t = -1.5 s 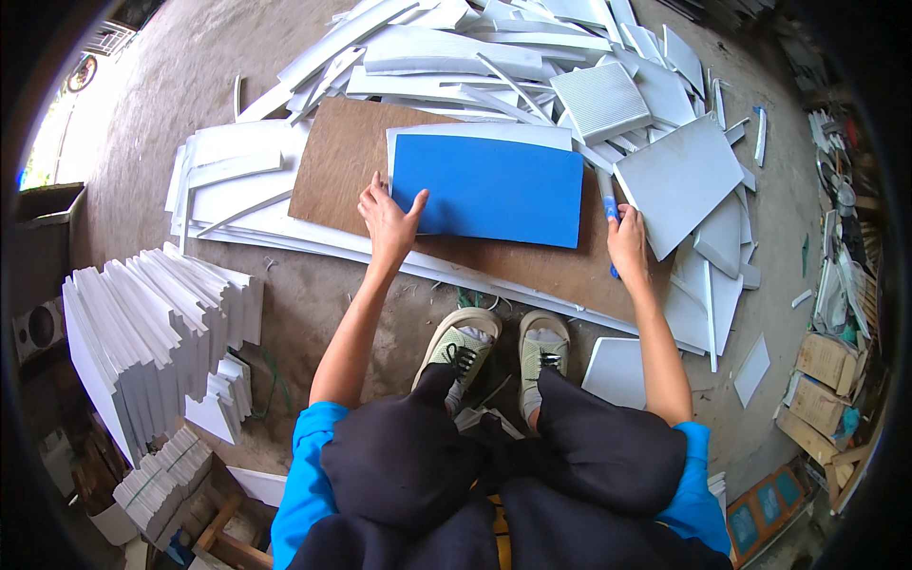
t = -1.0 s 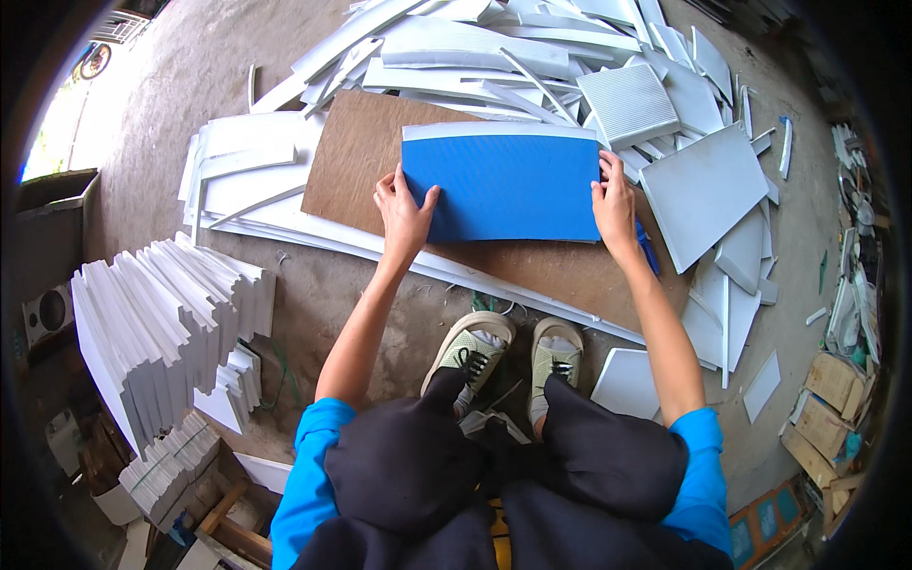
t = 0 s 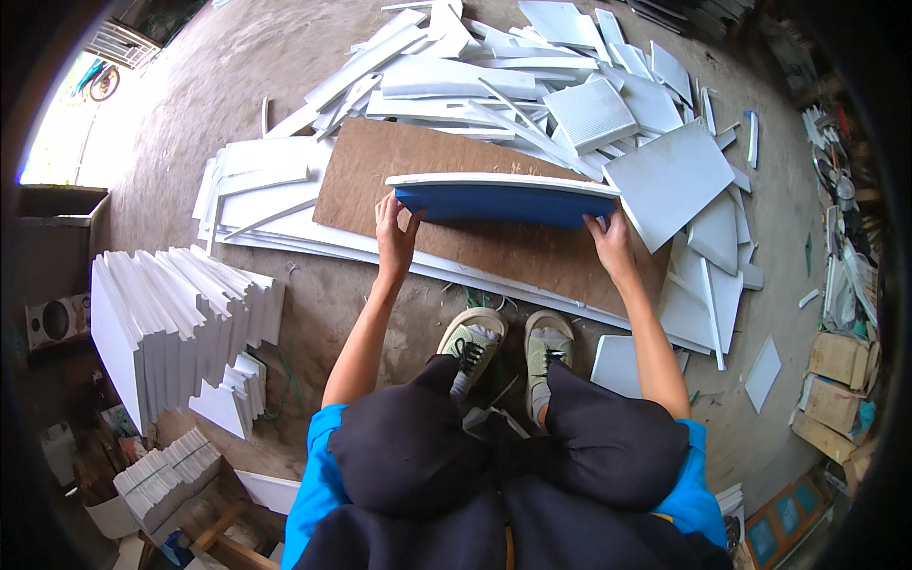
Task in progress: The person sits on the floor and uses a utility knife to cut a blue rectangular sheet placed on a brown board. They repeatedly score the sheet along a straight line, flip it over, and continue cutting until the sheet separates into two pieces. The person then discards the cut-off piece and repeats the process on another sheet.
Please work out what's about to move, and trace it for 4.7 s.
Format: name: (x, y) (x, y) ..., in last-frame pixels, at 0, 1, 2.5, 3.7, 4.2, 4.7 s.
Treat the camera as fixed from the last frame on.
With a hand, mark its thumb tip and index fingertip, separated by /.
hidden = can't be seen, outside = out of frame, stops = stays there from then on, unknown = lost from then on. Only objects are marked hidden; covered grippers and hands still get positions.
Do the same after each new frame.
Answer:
blue rectangular sheet: (502, 207) (519, 164) (518, 178) (520, 210) stops
white foam sheet: (502, 181) (618, 147) (535, 115) (567, 168) (567, 181) (568, 179)
left hand: (418, 212)/(404, 191) (458, 147)/(425, 107) (473, 195)/(450, 162) (479, 237)/(470, 209) (494, 268)/(478, 218) (489, 265)/(478, 215)
right hand: (585, 216)/(597, 188) (618, 213)/(644, 183) (575, 170)/(590, 145) (550, 213)/(565, 178) (551, 213)/(574, 187) (550, 214)/(573, 189)

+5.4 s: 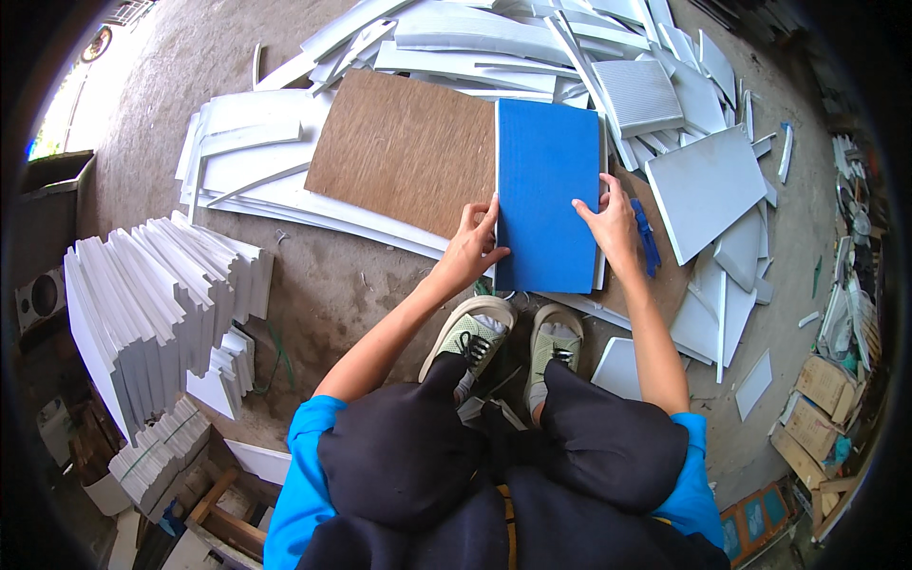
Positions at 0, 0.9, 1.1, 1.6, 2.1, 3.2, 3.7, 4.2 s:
blue rectangular sheet: (547, 194) (543, 191) (541, 189) (540, 197) (531, 220) (523, 223) (522, 222) (515, 212)
white foam sheet: (603, 168) (600, 183) (600, 176) (596, 181) (587, 216) (579, 215) (579, 215) (571, 201)
blue utility knife: (644, 232) (644, 232) (644, 232) (644, 232) (644, 232) (621, 209) (615, 203) (605, 195)
left hand: (504, 253)/(498, 195) (554, 300)/(566, 237) (551, 295)/(565, 234) (577, 144)/(563, 98) (561, 163)/(541, 121) (554, 165)/(549, 124) (558, 161)/(551, 119) (542, 151)/(534, 107)
right hand: (577, 205)/(603, 177) (570, 200)/(605, 166) (568, 210)/(602, 170) (567, 219)/(599, 173) (609, 223)/(618, 199) (620, 189)/(610, 205) (618, 185)/(603, 206) (600, 191)/(592, 183)

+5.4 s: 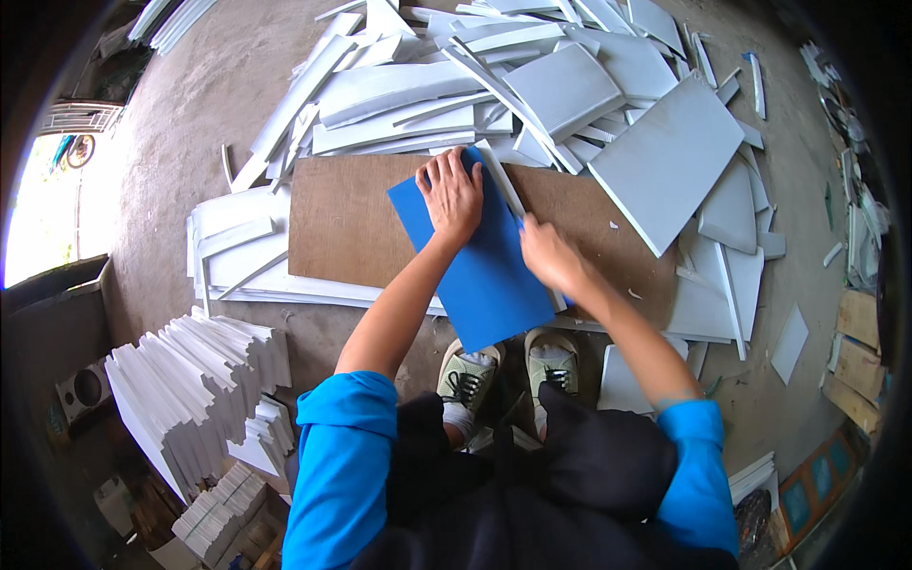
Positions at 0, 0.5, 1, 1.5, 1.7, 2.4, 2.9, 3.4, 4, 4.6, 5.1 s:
blue rectangular sheet: (473, 252) (475, 251) (472, 253) (472, 251) (472, 253) (471, 248) (473, 247) (467, 244) (465, 238) (477, 228) (471, 228)
white foam sheet: (510, 197) (531, 239) (546, 264) (514, 210) (520, 222) (542, 255) (508, 197) (517, 215) (508, 196) (524, 196) (509, 176)
blue utility knife: (524, 228) (523, 185) (486, 169) (530, 248) (558, 306) (470, 149) (526, 238) (571, 274) (527, 253) (526, 252) (546, 248)
left hand: (477, 167)/(457, 149) (471, 160)/(455, 151) (466, 153)/(454, 154) (464, 152)/(452, 156) (465, 152)/(453, 155) (458, 149)/(451, 153) (457, 145)/(451, 151) (449, 142)/(440, 143) (457, 283)/(416, 272) (468, 274)/(427, 257) (534, 310)/(518, 252)
right hand: (523, 234)/(533, 234) (519, 195)/(529, 190) (485, 166)/(498, 161) (532, 254)/(537, 249) (556, 303)/(564, 300) (481, 160)/(493, 160) (524, 234)/(532, 233) (565, 272)/(576, 272) (521, 234)/(536, 213) (523, 229)/(543, 212) (515, 219)/(531, 205)

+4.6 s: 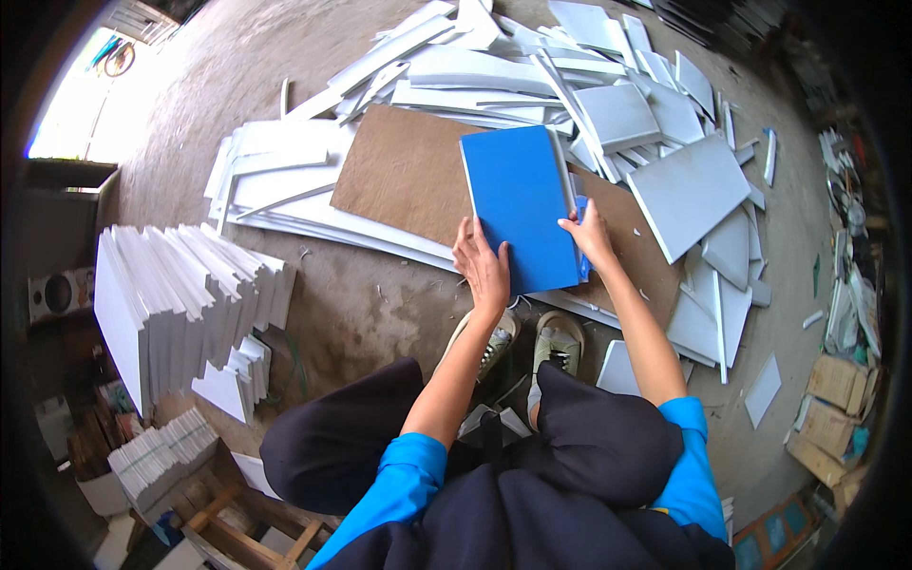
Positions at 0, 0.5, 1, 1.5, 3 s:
white foam sheet: (569, 190) (560, 171) (573, 242) (557, 171) (577, 231)
blue utility knife: (581, 218) (569, 214) (549, 151) (563, 224) (546, 138)
left hand: (505, 245)/(476, 218) (556, 292)/(556, 233) (525, 215)/(528, 183) (538, 217)/(540, 184) (553, 281)/(553, 217)
right hand: (557, 221)/(577, 211) (555, 208)/(568, 202) (542, 146)/(550, 147) (559, 214)/(562, 214) (546, 144)/(551, 133)

